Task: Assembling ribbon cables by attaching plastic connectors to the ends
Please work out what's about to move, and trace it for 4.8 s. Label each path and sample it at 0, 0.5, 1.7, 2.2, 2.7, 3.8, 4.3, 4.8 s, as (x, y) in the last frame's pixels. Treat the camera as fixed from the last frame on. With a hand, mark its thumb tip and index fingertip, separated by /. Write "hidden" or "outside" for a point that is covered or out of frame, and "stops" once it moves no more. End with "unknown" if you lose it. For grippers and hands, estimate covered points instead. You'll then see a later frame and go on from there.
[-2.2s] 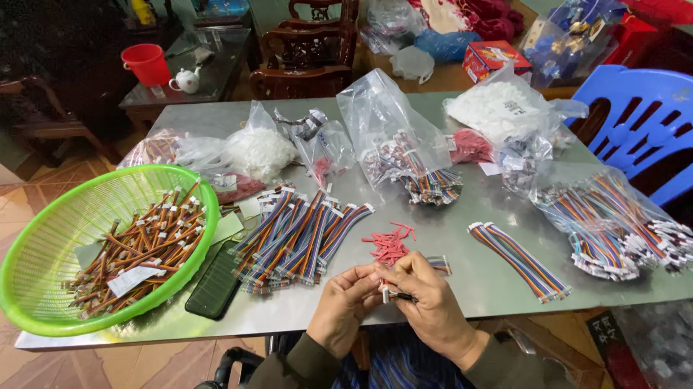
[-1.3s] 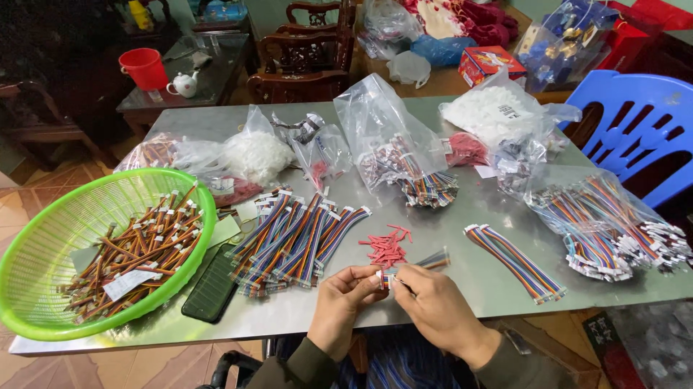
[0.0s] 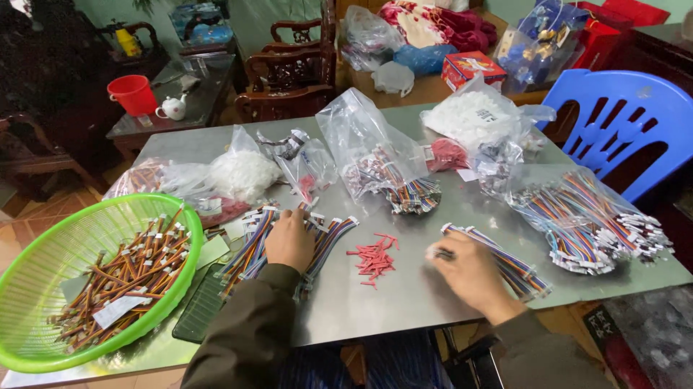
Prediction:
small white connector tool with black handle: (442, 254) (404, 245) (407, 285) (391, 300) (380, 301) (422, 265) (421, 253) (400, 252)
rainbow ribbon cable: hidden (322, 254) (399, 267) (409, 278) (393, 275) (425, 263) (493, 260) (493, 260)
left hand: (312, 232)/(305, 220) (314, 214)/(322, 202) (362, 287)/(363, 274) (368, 289)/(369, 275) (361, 288)/(366, 276) (370, 272)/(366, 255) (320, 238)/(319, 229) (327, 218)/(324, 216)
right hand: (433, 259)/(430, 253) (401, 251)/(400, 247) (381, 286)/(374, 277) (385, 299)/(365, 279) (366, 307)/(355, 269) (423, 271)/(419, 268) (417, 260)/(409, 251) (404, 253)/(404, 255)

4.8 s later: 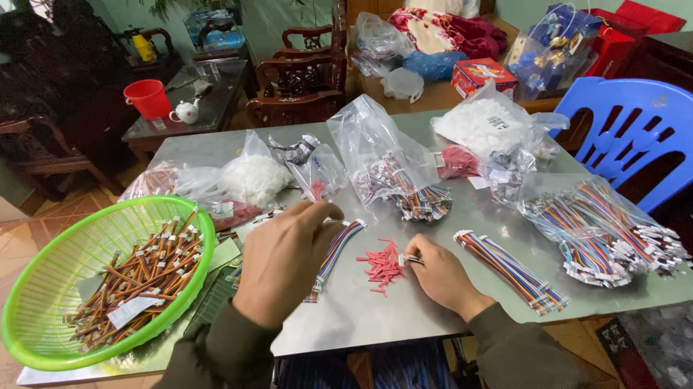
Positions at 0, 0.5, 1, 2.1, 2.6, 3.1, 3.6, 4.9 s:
small white connector tool with black handle: (410, 259) (426, 283) (414, 291) (392, 293) (390, 290) (458, 253) (409, 282) (378, 294)
rainbow ribbon cable: (316, 243) (380, 257) (411, 271) (405, 278) (409, 279) (495, 270) (477, 258) (477, 258)
rainbow ribbon cable: hidden hidden hidden hidden hidden hidden (316, 229) (351, 244)
left hand: (339, 225)/(336, 223) (355, 280)/(350, 267) (374, 293)/(376, 280) (382, 296)/(383, 288) (377, 296)/(377, 288) (333, 232)/(325, 215) (324, 209)/(322, 200) (313, 277)/(313, 265)
right hand: (414, 261)/(414, 262) (404, 286)/(395, 275) (390, 293)/(386, 271) (392, 298)/(406, 308) (385, 298)/(393, 299) (450, 263)/(452, 250) (405, 289)/(394, 280) (381, 298)/(374, 291)

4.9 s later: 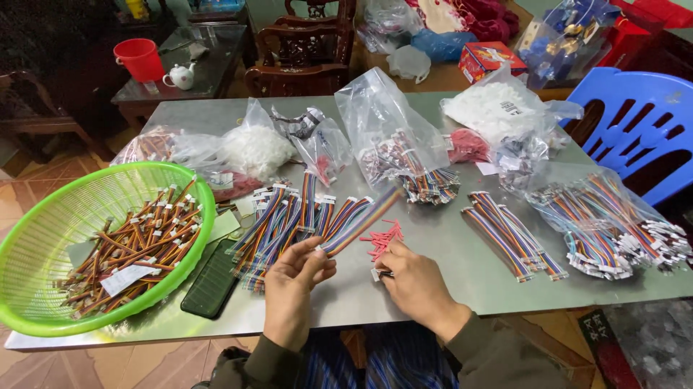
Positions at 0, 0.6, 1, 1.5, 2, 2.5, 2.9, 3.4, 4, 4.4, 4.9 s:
small white connector tool with black handle: (383, 273) (413, 264) (416, 265) (413, 263) (398, 281) (398, 268) (400, 269) (406, 267) (361, 300) (400, 278) (414, 265)
rainbow ribbon cable: (361, 221) (400, 253) (407, 257) (410, 259) (404, 265) (411, 257) (409, 260) (384, 244) (380, 229) (383, 232) (386, 236)
left hand: (321, 252)/(321, 241) (355, 265)/(354, 256) (364, 268)/(365, 258) (366, 269)/(369, 257) (370, 274)/(374, 260) (366, 270)/(368, 258) (372, 270)/(374, 260) (354, 261)/(352, 251) (339, 253)/(337, 246) (340, 256)/(339, 246) (344, 257)/(341, 246)
right hand: (385, 277)/(380, 270) (397, 264)/(385, 250) (390, 264)/(379, 256) (389, 267)/(379, 247) (373, 282)/(375, 263) (392, 270)/(392, 277) (389, 267)/(411, 285) (389, 276)/(385, 274) (367, 304)/(360, 293) (395, 281)/(375, 256) (410, 269)/(392, 267)

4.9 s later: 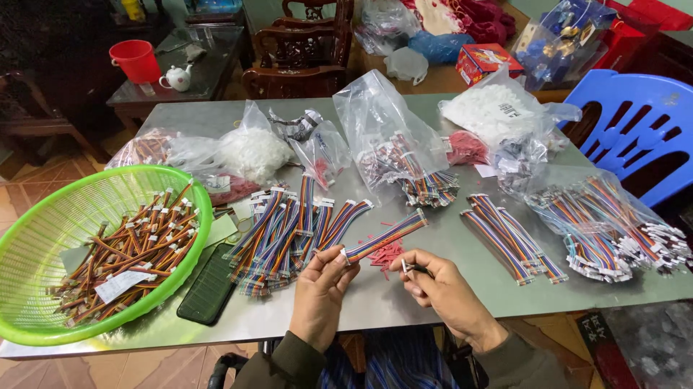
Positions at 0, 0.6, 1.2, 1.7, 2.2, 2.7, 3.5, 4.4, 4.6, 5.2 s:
small white connector tool with black handle: (414, 268) (427, 263) (432, 262) (402, 288) (391, 295) (392, 295) (390, 278) (458, 247) (427, 264) (391, 276)
rainbow ribbon cable: (384, 239) (389, 244) (402, 261) (415, 272) (411, 274) (409, 275) (415, 262) (499, 252) stops
rainbow ribbon cable: (340, 226) (340, 226) (340, 226) (340, 226) (340, 226) (340, 226) (340, 226) (347, 223) (350, 223) (341, 203)
left hand: (342, 260)/(340, 249) (347, 261)/(345, 253) (366, 271)/(365, 261) (377, 278)/(379, 267) (373, 277)/(377, 268) (372, 277)/(376, 270) (383, 281)/(382, 272) (373, 215)/(366, 199) (367, 213)/(368, 205) (346, 192)/(352, 181)
right hand: (409, 273)/(391, 270) (406, 268)/(394, 263) (405, 276)/(394, 254) (379, 291)/(377, 270) (385, 293)/(371, 263) (379, 290)/(373, 271) (389, 282)/(400, 293) (452, 253)/(446, 245) (424, 273)/(414, 264) (393, 276)/(394, 274)

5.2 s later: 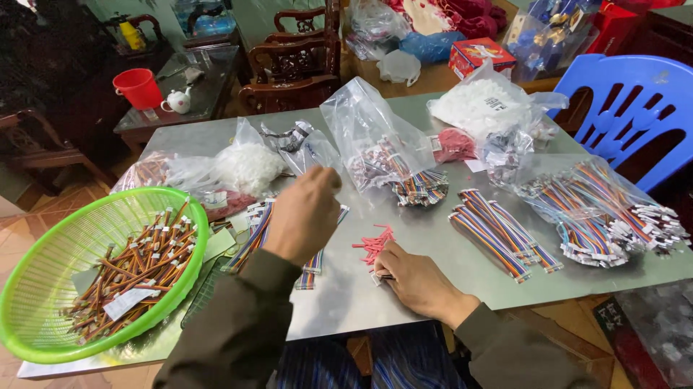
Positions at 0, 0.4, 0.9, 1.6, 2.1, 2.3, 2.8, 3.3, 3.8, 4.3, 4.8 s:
small white connector tool with black handle: (382, 278) (398, 259) (426, 238) (419, 245) (412, 259) (409, 265) (407, 263) (380, 290) (373, 290) (376, 276) (399, 273)
rainbow ribbon cable: (325, 211) (337, 225) (340, 231) (369, 246) (382, 250) (385, 254) (395, 254) (401, 257) (390, 268) (395, 258) (406, 259)
left hand: (329, 200)/(335, 188) (290, 231)/(293, 219) (308, 255)/(304, 246) (336, 267)/(333, 257) (341, 271)/(340, 260) (346, 272)/(346, 262) (355, 277)/(356, 265) (359, 279)/(361, 264) (358, 280)/(363, 269) (366, 280)/(368, 270) (366, 276)/(367, 267)
right hand: (384, 277)/(386, 275) (406, 261)/(385, 250) (422, 248)/(415, 238) (398, 250)/(393, 241) (382, 266)/(378, 254) (378, 270)/(374, 263) (380, 269)/(374, 250) (375, 288)/(356, 268) (371, 293)/(350, 265) (373, 278)/(387, 290) (397, 284)/(390, 273)

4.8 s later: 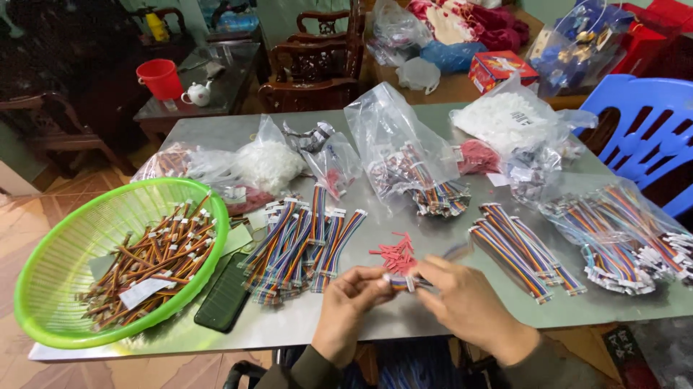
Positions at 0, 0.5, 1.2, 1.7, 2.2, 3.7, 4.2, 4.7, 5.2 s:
small white connector tool with black handle: (419, 283) (461, 254) (432, 271) (430, 278) (406, 294) (394, 286) (477, 235) (427, 277) (434, 265)
rainbow ribbon cable: (428, 270) (521, 265) (521, 265) (521, 265) (521, 265) (521, 265) hidden hidden hidden
rainbow ribbon cable: (341, 240) (345, 234) (350, 239) (393, 272) (421, 271) (419, 277) (513, 253) (520, 256) (520, 256)
rainbow ribbon cable: hidden hidden (336, 252) (336, 252) (336, 252) (336, 252) (336, 252) (343, 257) (344, 269)
left hand: (387, 285)/(387, 275) (364, 224)/(356, 212) (342, 208)/(355, 196) (353, 275)/(353, 265) (373, 283)/(373, 271) (381, 286)/(381, 275) (331, 294)/(342, 294) (359, 239)/(348, 230) (354, 237)/(347, 231)
right hand: (416, 294)/(410, 283) (455, 263)/(449, 253) (433, 275)/(426, 264) (407, 280)/(397, 262) (405, 292)/(388, 265) (387, 291)/(400, 295) (470, 249)/(483, 223) (422, 281)/(425, 279) (433, 267)/(425, 258)

